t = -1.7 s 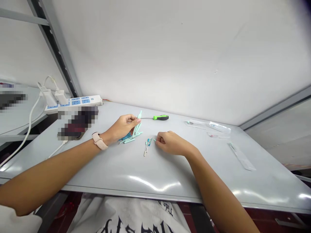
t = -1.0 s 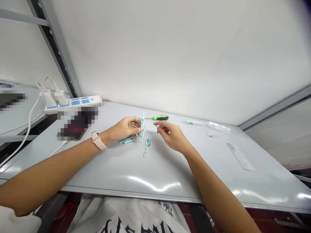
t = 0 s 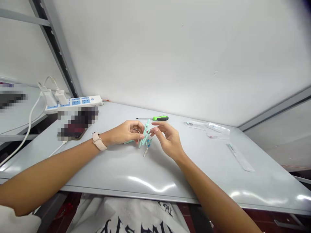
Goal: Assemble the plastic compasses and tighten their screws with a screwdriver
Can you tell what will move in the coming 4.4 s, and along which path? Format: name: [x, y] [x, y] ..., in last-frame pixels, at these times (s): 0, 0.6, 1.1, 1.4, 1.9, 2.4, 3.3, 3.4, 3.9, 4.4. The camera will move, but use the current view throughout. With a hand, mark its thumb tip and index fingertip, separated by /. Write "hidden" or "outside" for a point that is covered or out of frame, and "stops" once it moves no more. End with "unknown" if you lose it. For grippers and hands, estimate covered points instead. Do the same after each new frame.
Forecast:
right hand: [153, 128]/[151, 126] [149, 132]/[149, 134] [147, 132]/[151, 137] [147, 132]/[151, 137] [148, 132]/[151, 137] [147, 135]/[151, 137] [147, 131]/[153, 136] [147, 131]/[152, 136] [146, 133]/[150, 138] [145, 135]/[149, 138]

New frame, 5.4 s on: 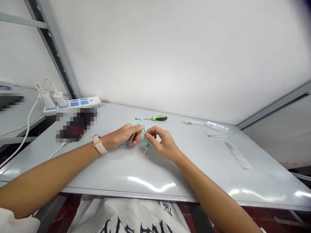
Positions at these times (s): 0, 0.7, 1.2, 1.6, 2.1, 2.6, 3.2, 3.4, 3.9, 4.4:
mint green plastic compass: [141, 128] [135, 125] stops
left hand: [146, 127]/[136, 142] [140, 120]/[127, 128] [139, 121]/[134, 132] [139, 118]/[127, 126] stops
right hand: [146, 134]/[147, 138] [153, 138]/[153, 140] [154, 140]/[153, 143] [152, 130]/[152, 133] [148, 131]/[148, 134] [148, 132]/[147, 134] [147, 134]/[147, 136] stops

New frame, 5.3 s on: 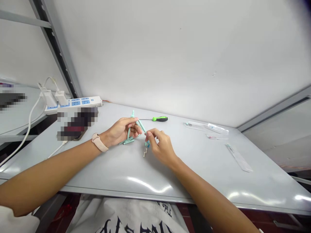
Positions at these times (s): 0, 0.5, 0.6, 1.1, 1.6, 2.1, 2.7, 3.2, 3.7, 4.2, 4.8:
mint green plastic compass: [135, 124] [136, 123] [136, 123] [136, 124] [141, 121] [142, 123] [140, 137] [138, 143] stops
mint green plastic compass: [129, 140] [129, 140] [129, 140] [129, 140] [129, 140] [129, 140] [129, 140] [129, 140] [129, 140] [131, 138] [133, 134]
left hand: [140, 118]/[127, 127] [141, 118]/[128, 128] [141, 118]/[128, 128] [141, 119]/[128, 128] [142, 120]/[142, 126] [145, 123]/[143, 127] [144, 137]/[140, 141] [142, 138]/[139, 140] [134, 135]/[130, 136] [136, 137]/[130, 139] [139, 131]/[134, 134]
right hand: [148, 133]/[146, 139] [146, 134]/[146, 138] [146, 135]/[147, 139] [147, 134]/[146, 140] [152, 130]/[149, 137] [150, 132]/[148, 138] [156, 128]/[153, 136] [153, 132]/[156, 140] [151, 138]/[150, 141] [152, 138]/[151, 142] [148, 138]/[147, 141]

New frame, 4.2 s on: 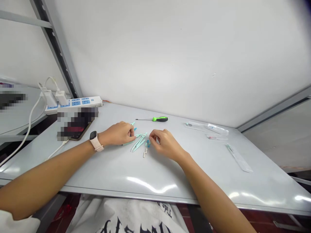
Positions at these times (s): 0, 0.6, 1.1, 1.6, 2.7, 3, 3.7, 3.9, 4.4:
mint green plastic compass: [132, 138] [134, 135] [133, 121] [127, 126] [140, 139] [143, 143] [140, 127] [138, 124] [140, 122]
left hand: [136, 137]/[130, 140] [139, 131]/[134, 134] [139, 117]/[136, 116] [131, 128]/[126, 131] [146, 148]/[137, 144] [144, 150]/[138, 149] [145, 136]/[141, 138] [146, 134]/[142, 137] [143, 134]/[146, 133]
right hand: [152, 138]/[151, 142] [148, 138]/[147, 142] [152, 134]/[151, 137] [153, 133]/[151, 137] [153, 132]/[152, 136] [154, 132]/[153, 136] [151, 130]/[151, 135] [150, 129]/[150, 133] [157, 121]/[155, 124]

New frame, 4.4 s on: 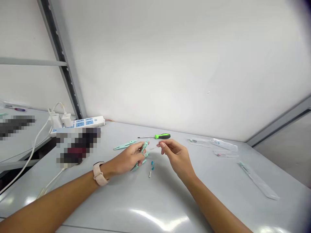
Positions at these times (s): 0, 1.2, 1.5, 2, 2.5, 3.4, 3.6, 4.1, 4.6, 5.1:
mint green plastic compass: [143, 150] [148, 153] [148, 152] [146, 156] [147, 157] [146, 151] [146, 150] [145, 149] [140, 150] [139, 151]
left hand: [147, 156]/[149, 155] [156, 161]/[159, 154] [154, 159]/[153, 155] [152, 159]/[148, 155] [153, 161]/[147, 157] [151, 155]/[146, 151] [152, 157]/[146, 151] [151, 153]/[145, 150] [146, 145]/[140, 160] [146, 147]/[136, 157]
right hand: [160, 142]/[158, 145] [157, 146]/[159, 148] [153, 150]/[152, 153] [151, 153]/[150, 158] [150, 154]/[151, 160] [149, 158]/[148, 167] [146, 161]/[149, 168] [149, 159]/[150, 166] [152, 156]/[152, 161] [153, 156]/[153, 160]

